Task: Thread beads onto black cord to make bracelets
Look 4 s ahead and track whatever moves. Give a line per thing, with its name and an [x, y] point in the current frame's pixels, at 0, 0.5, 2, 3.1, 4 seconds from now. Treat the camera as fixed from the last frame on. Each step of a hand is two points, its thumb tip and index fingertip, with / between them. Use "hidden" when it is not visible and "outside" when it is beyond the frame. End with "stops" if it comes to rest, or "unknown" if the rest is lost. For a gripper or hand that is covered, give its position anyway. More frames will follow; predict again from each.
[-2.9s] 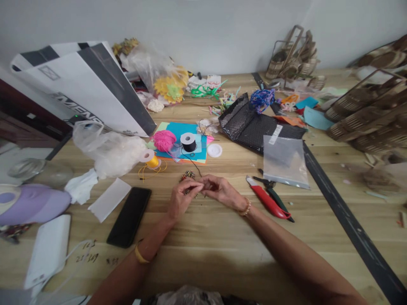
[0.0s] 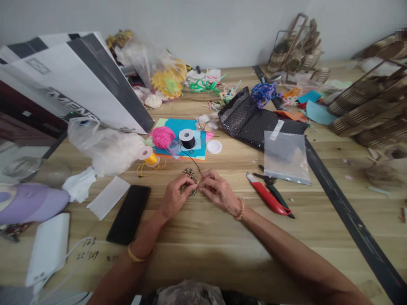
left hand: [196, 185]/[194, 189] [186, 189]/[189, 190] [181, 194]/[183, 196] [181, 193]/[183, 196] [189, 191]/[191, 194]
right hand: [200, 188]/[198, 190] [202, 187]/[200, 189] [201, 187]/[199, 190] [216, 169]/[217, 171] [206, 181]/[205, 184]

